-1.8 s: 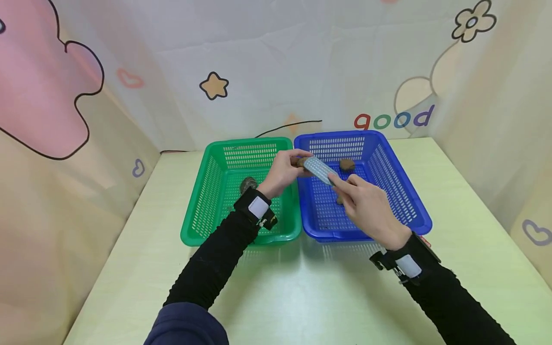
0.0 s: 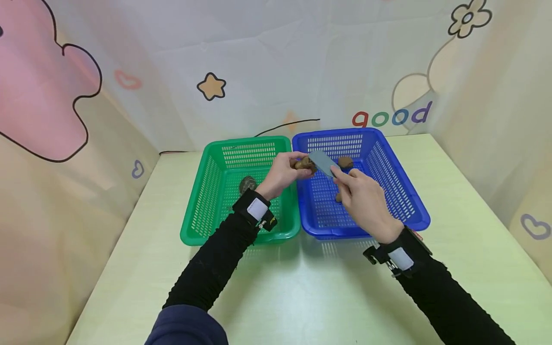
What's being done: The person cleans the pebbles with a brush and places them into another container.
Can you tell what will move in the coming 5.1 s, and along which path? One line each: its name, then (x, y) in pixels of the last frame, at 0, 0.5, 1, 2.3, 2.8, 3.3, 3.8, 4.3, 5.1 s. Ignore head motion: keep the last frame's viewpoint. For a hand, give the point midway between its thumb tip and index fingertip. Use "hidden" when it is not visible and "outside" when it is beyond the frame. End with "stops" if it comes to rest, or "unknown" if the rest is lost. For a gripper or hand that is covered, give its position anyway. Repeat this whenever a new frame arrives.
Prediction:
light blue brush: (332, 170) (333, 170) (328, 169) (329, 169) (337, 173) (346, 168) (346, 170) (341, 166) (339, 169)
yellowish tan pebble: (300, 165) (305, 167) (302, 167) (301, 165) (305, 170) (302, 168) (294, 160) (282, 141) (265, 146)
ragged piece of brown clay: (308, 163) (312, 166) (308, 166) (309, 167) (314, 171) (322, 165) (323, 166) (317, 164) (315, 165)
left hand: (313, 165) (311, 160) (304, 154) (309, 164) (310, 167) (305, 162) (301, 161) (291, 141) (274, 147)
right hand: (334, 176) (335, 177) (331, 177) (333, 175) (340, 178) (347, 174) (348, 175) (344, 173) (341, 174)

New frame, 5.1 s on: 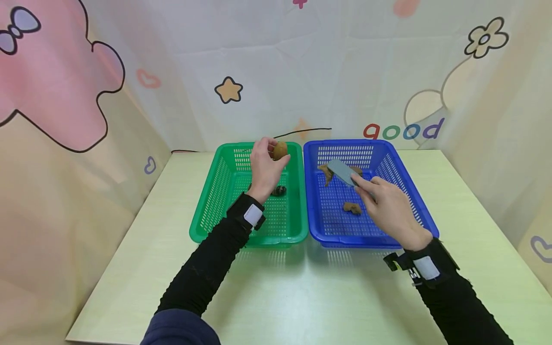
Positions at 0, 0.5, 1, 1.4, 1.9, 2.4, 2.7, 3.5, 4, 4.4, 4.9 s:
light blue brush: (351, 177) (353, 177) (352, 177) (351, 176) (352, 176) (353, 177) (354, 176) (356, 173) (352, 170) (350, 164) (346, 163)
yellowish tan pebble: (279, 150) (273, 150) (258, 152) (250, 157) (243, 165) (242, 178) hidden hidden (242, 198) stops
ragged piece of brown clay: (327, 172) (328, 173) (328, 173) (328, 173) (328, 173) (329, 173) (329, 173) (332, 169) (329, 165) (325, 159) (317, 157)
left hand: (287, 152) (282, 151) (267, 155) (259, 159) (251, 168) (247, 179) (247, 185) (250, 192) (252, 179) (292, 156) (329, 159)
right hand: (352, 183) (353, 182) (353, 182) (352, 182) (353, 182) (353, 182) (353, 182) (356, 179) (354, 176) (351, 171) (348, 170)

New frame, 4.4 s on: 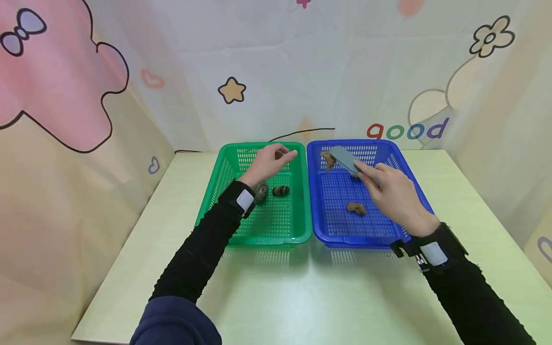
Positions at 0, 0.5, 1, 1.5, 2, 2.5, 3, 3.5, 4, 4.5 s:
light blue brush: (354, 164) (350, 163) (353, 168) (361, 165) (371, 162) (380, 160) (390, 161) (400, 162) (406, 163) (406, 165)
ragged piece of brown clay: (329, 159) (321, 157) (321, 164) (323, 180) (322, 174) (343, 193) (346, 214) stops
left hand: (295, 156) (333, 159) (333, 170) (337, 183) (333, 175) (349, 191) (353, 194) (363, 171) (366, 167) (366, 174)
right hand: (356, 171) (352, 170) (355, 173) (361, 171) (371, 168) (381, 167) (390, 168) (399, 168) (406, 168) (406, 170)

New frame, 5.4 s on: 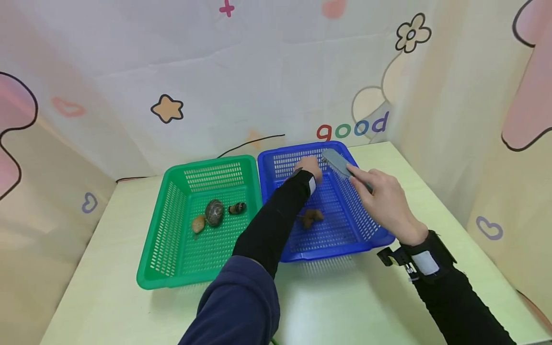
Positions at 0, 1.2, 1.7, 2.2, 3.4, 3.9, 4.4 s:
light blue brush: (347, 168) (317, 163) (306, 167) (296, 174) (288, 178) (289, 181) (294, 179)
reddish brown pebble: hidden (283, 159) (271, 167) (275, 174) (268, 172) stops
round lump of brown clay: hidden (283, 158) (271, 165) (274, 173) hidden (264, 170) (268, 172)
left hand: (318, 175) (286, 164) (275, 169) stops
right hand: (348, 174) (320, 170) (309, 174) (299, 180) (293, 184) stops

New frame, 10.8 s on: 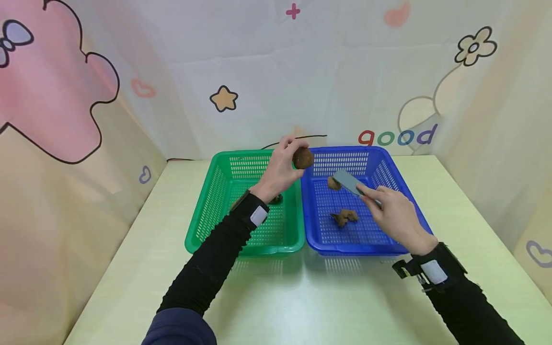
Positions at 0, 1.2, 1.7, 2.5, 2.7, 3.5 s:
reddish brown pebble: (303, 158) (275, 164) (260, 170) (260, 184) (263, 189) (270, 201)
left hand: (308, 159) (280, 164) (266, 169) (266, 184) (268, 187) (274, 200)

